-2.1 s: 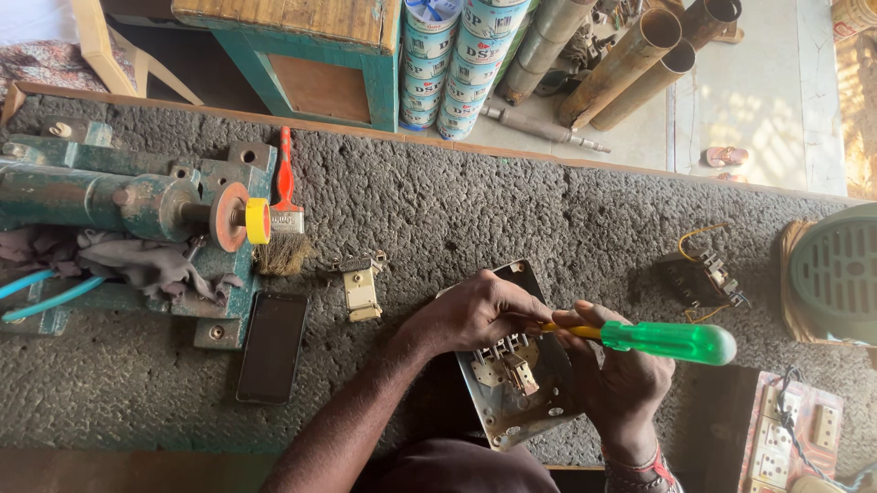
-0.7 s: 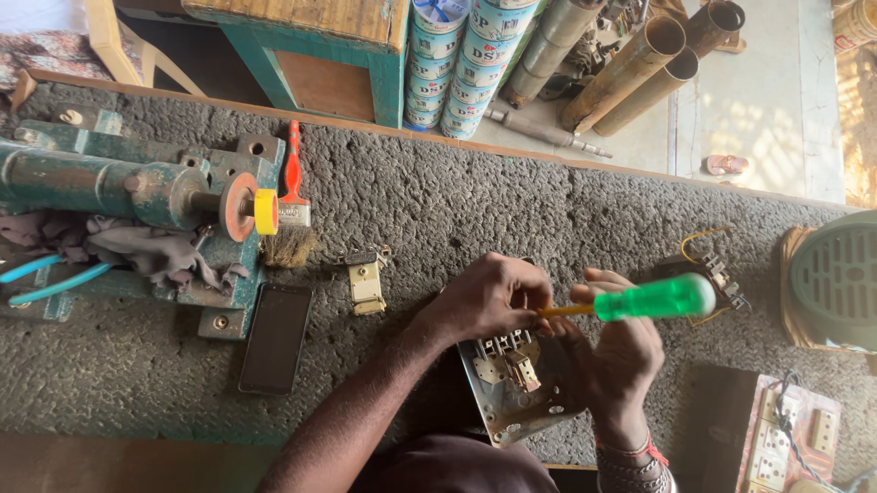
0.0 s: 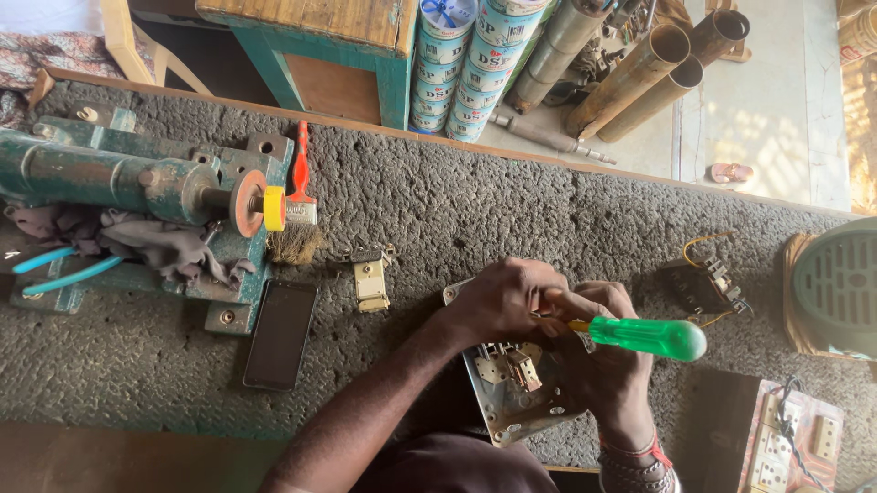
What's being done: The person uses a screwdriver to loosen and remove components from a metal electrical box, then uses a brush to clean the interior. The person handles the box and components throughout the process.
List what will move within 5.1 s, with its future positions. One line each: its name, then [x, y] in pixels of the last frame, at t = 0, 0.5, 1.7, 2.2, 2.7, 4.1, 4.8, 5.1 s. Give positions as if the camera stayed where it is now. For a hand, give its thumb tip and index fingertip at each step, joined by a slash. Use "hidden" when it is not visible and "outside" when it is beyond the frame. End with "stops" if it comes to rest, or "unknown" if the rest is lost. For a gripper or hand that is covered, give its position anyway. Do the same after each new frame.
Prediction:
green-handled screwdriver: [592, 329] [600, 333] [558, 342] [556, 337] [566, 342] [568, 328] [589, 329] [596, 341]
left hand: [568, 328]/[552, 307] [539, 326]/[563, 316] [517, 336]/[517, 338] [522, 342]/[528, 334] [509, 329]/[543, 323] [538, 333]/[541, 323] [539, 329]/[530, 314] [528, 340]/[536, 329]
right hand: [542, 319]/[557, 286] [556, 330]/[571, 297] [532, 345]/[529, 320] [526, 340]/[539, 316] [547, 345]/[555, 330] [549, 343]/[554, 324] [552, 321]/[565, 299] [554, 333]/[572, 314]

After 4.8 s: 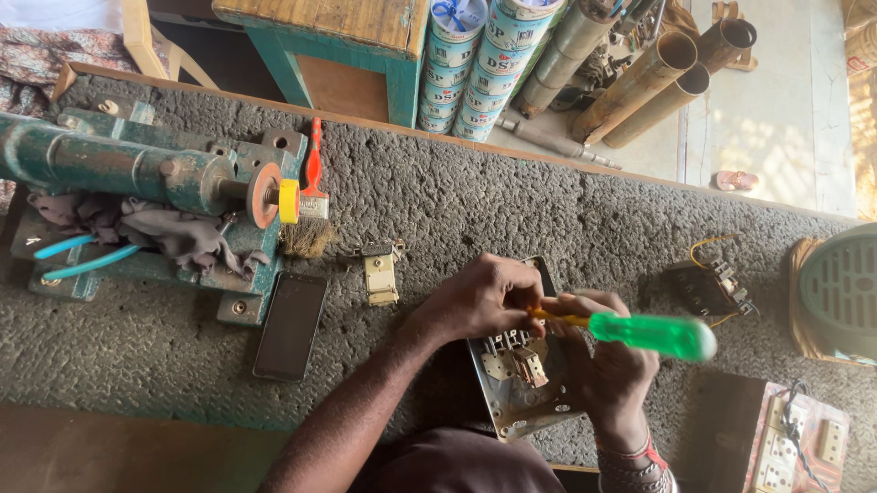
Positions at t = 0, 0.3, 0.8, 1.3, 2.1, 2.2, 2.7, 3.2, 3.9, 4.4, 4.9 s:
green-handled screwdriver: [592, 323] [595, 333] [557, 336] [545, 335] [549, 334] [553, 349] [562, 343] [594, 352] [633, 293] [641, 321] [654, 341]
left hand: [542, 326]/[534, 311] [531, 335]/[539, 324] [515, 336]/[525, 322] [516, 339]/[530, 326] [532, 332]/[529, 318] [544, 322]/[525, 318] [527, 338]/[512, 316] [498, 310]/[503, 300] [474, 301]/[478, 307] [473, 298]/[482, 304] [455, 305]/[436, 272]
right hand: [555, 316]/[568, 293] [558, 327]/[575, 309] [535, 336]/[541, 322] [527, 333]/[534, 304] [529, 332]/[525, 293] [506, 345]/[509, 315] [516, 348]/[506, 304] [544, 327]/[538, 289] [615, 298]/[622, 284] [601, 320]/[609, 306] [574, 356]/[577, 326]

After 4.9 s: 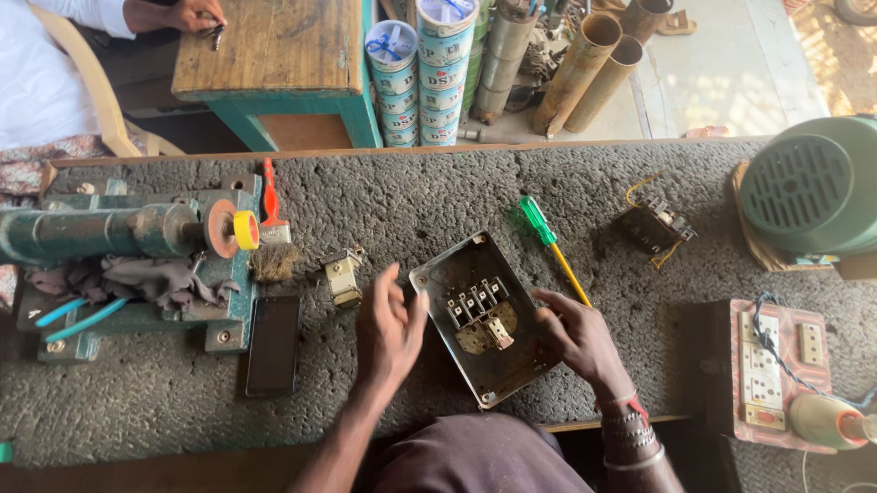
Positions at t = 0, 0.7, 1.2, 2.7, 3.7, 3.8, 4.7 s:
metal electrical box: [484, 320] [448, 334] [427, 347] stops
left hand: [421, 298]/[399, 272] [418, 372]/[404, 337] [368, 367]/[373, 334] [375, 346]/[374, 321] [379, 340]/[375, 318] [378, 342]/[376, 318] [375, 351]/[378, 343]
right hand: [535, 320]/[535, 293] [481, 380]/[506, 293] [523, 323]/[525, 294] [470, 297]/[471, 293] [485, 303]/[477, 302] [497, 299]/[484, 298] [478, 306]/[471, 306]

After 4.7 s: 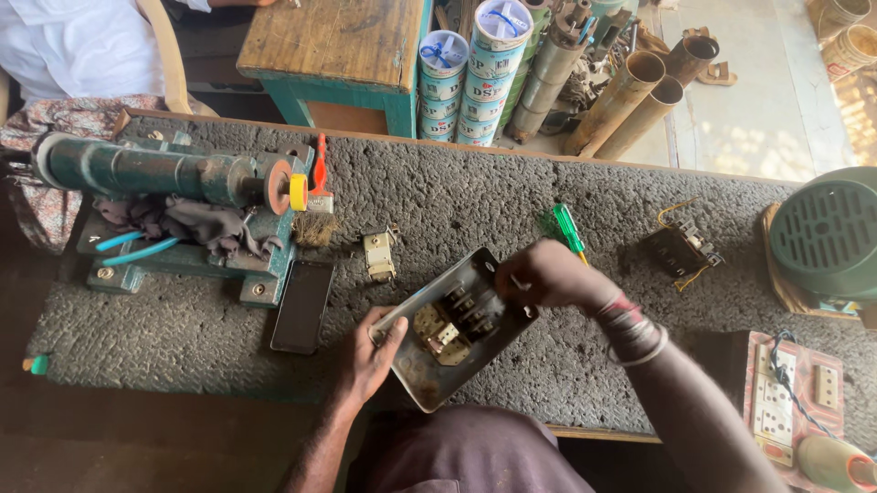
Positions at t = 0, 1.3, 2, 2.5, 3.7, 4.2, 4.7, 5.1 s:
metal electrical box: [454, 329] [488, 323] [488, 323] [490, 317] [479, 260] [467, 266] [463, 270] [471, 263]
left hand: [402, 321]/[403, 317] [229, 303]/[228, 294] [260, 307]/[257, 308] [468, 360]/[405, 299] [433, 264]/[427, 216] [414, 281]/[421, 227] [422, 280]/[427, 224] [420, 284]/[418, 227]
right hand: [506, 293]/[500, 292] [549, 333]/[545, 306] [581, 323]/[588, 301] [558, 305]/[557, 293] [548, 310]/[537, 287] [515, 283]/[512, 269] [513, 276]/[507, 264] [624, 282]/[623, 280]

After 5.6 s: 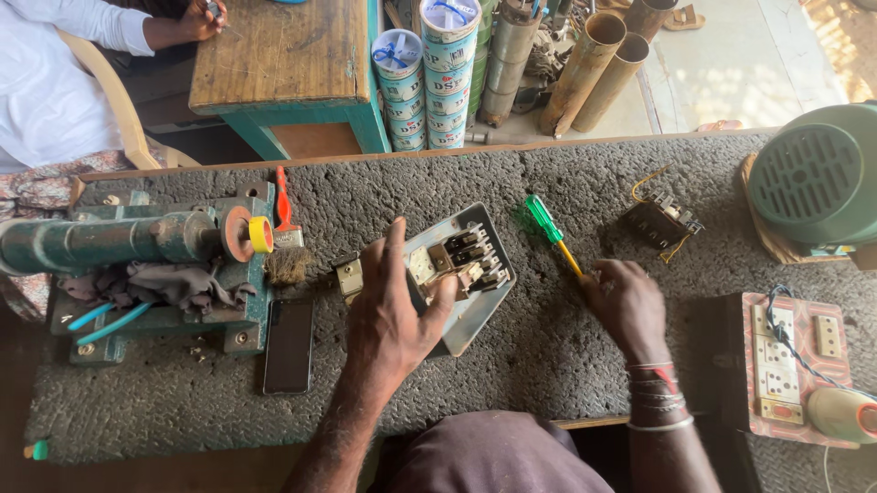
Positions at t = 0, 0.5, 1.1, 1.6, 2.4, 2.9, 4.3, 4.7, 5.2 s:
metal electrical box: [452, 279] [472, 268] [484, 275] [488, 279] [479, 277] [468, 284] [458, 291] [454, 305] [476, 304]
left hand: [450, 278]/[393, 221] [469, 269]/[423, 201] [486, 311]/[449, 227] [496, 325]/[456, 239] [472, 307]/[425, 228] [448, 309]/[398, 245] [438, 303]/[397, 253] [437, 318]/[401, 275] [451, 379]/[413, 322]
right hand: [585, 281]/[596, 269] [573, 280]/[588, 267] [575, 278]/[590, 267] [574, 278]/[589, 267] [574, 277]/[590, 268] [575, 277]/[584, 271] [580, 276]/[589, 271] [557, 287]/[569, 274] [518, 344]/[520, 276]

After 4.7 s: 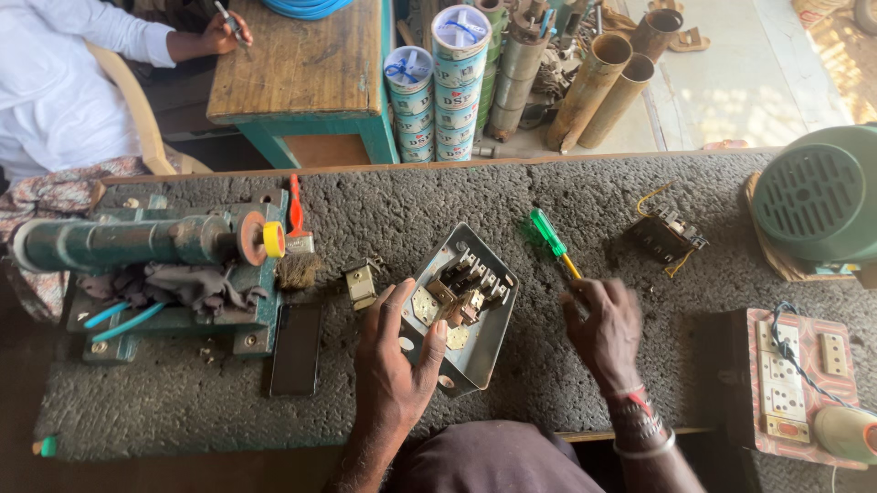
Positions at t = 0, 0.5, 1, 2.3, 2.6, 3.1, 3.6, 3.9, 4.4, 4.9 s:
metal electrical box: [458, 310] [479, 311] [488, 304] [471, 303] [476, 303] [476, 303] [482, 300] [480, 297] [499, 305] [501, 301]
red-handled paintbrush: [297, 233] [297, 233] [297, 233] [298, 231] [316, 235] [461, 274] [496, 305] [495, 302] [529, 310] [536, 298]
left hand: [441, 323]/[406, 280] [453, 384]/[417, 327] [497, 414]/[442, 333] [318, 264]/[309, 253] [305, 254]/[306, 247] [421, 312]/[425, 298] [438, 324]/[430, 332] [433, 313]/[430, 317] [457, 312]/[459, 257] [465, 314]/[461, 256]
right hand: [559, 295]/[571, 283] [520, 352]/[523, 284] [541, 318]/[530, 292] [505, 356]/[518, 303] [546, 346]/[549, 310] [497, 281]/[491, 237] [516, 314]/[501, 298] [516, 304]/[506, 291] [531, 306]/[531, 297] [534, 310]/[529, 302]

